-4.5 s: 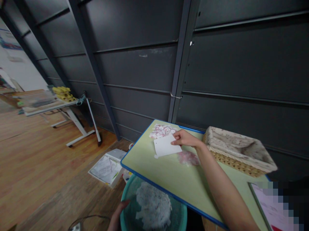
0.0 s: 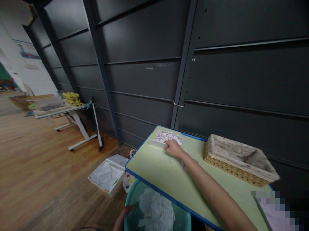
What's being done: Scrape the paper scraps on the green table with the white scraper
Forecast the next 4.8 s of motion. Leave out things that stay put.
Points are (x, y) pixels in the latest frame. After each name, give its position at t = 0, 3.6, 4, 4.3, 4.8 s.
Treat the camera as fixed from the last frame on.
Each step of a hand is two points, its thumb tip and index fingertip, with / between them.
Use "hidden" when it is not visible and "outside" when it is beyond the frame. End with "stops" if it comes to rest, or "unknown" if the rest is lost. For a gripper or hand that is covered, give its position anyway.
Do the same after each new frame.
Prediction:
white plastic scraper: (157, 144) (185, 143) (184, 144) (179, 151) (176, 161)
right hand: (169, 148)/(165, 149) (195, 143)/(195, 138) (194, 144)/(194, 139) (188, 148)/(185, 144) (181, 157)/(179, 152)

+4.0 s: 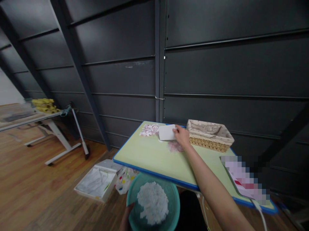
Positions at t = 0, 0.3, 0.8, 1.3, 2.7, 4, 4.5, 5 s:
white plastic scraper: (167, 132) (163, 139) (160, 146) (159, 149) (164, 131) (153, 133) stops
right hand: (174, 130)/(174, 126) (169, 134)/(167, 132) (164, 141)/(162, 139) (163, 143)/(160, 141) (169, 132)/(169, 130) (159, 131)/(157, 131) stops

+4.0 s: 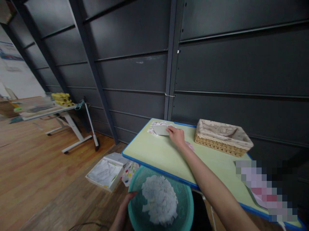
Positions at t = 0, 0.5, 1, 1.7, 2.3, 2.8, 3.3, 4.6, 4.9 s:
white plastic scraper: (161, 130) (162, 129) (162, 131) (164, 131) (166, 133) (170, 136) (170, 134) (165, 133) (164, 139)
small white paper scrap: hidden hidden (159, 141) (159, 141) (159, 141) (161, 145) (160, 143) (158, 144) (155, 151)
right hand: (167, 129)/(166, 129) (168, 129)/(166, 128) (169, 129)/(167, 129) (171, 128)/(171, 132) (172, 129)/(171, 131) (175, 130)/(174, 130) (176, 130)/(176, 129) (171, 130)/(171, 129) (168, 135)/(171, 138)

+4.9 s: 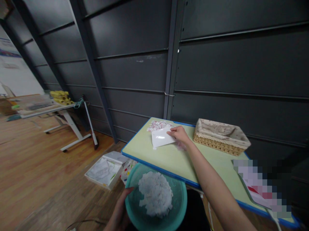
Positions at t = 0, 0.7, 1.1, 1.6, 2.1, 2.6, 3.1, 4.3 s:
white plastic scraper: (163, 137) (161, 148) (161, 151) (164, 130) (164, 135) (164, 137) (164, 136) (157, 147)
small white paper scrap: (154, 148) (154, 164) (156, 171) hidden hidden hidden hidden hidden
right hand: (167, 133)/(170, 137) (166, 144)/(168, 142) (167, 146)/(169, 144) (170, 129)/(170, 128) (169, 132)/(171, 134) (169, 135)/(172, 135) (168, 134)/(172, 136) (163, 143)/(164, 142)

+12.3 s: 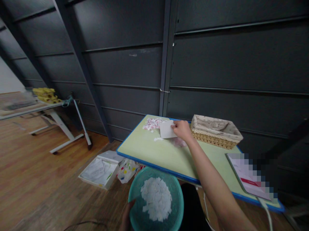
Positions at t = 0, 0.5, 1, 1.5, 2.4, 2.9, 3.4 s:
white plastic scraper: (168, 130) (175, 148) (170, 160) (165, 138) (165, 154) (165, 137) (165, 152)
teal basin holding white scraps: (156, 200) (156, 198) (155, 196) (154, 197) (153, 195) stops
left hand: (135, 200)/(138, 197) (138, 194)/(141, 190) (134, 189)/(138, 185) (134, 190)/(138, 185) (133, 189)/(136, 186) (132, 188)/(135, 182) (132, 187)/(137, 183)
right hand: (172, 126)/(172, 128) (186, 151)/(183, 150) (182, 167)/(177, 164) (174, 142)/(171, 144) (177, 156)/(176, 160) (173, 142)/(172, 146) (176, 157)/(175, 160)

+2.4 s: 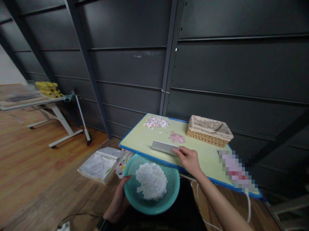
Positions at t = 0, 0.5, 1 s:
white plastic scraper: (164, 148) (164, 134) (164, 146)
right hand: (175, 149)/(174, 153) (171, 139)/(170, 142) (174, 151)/(173, 154)

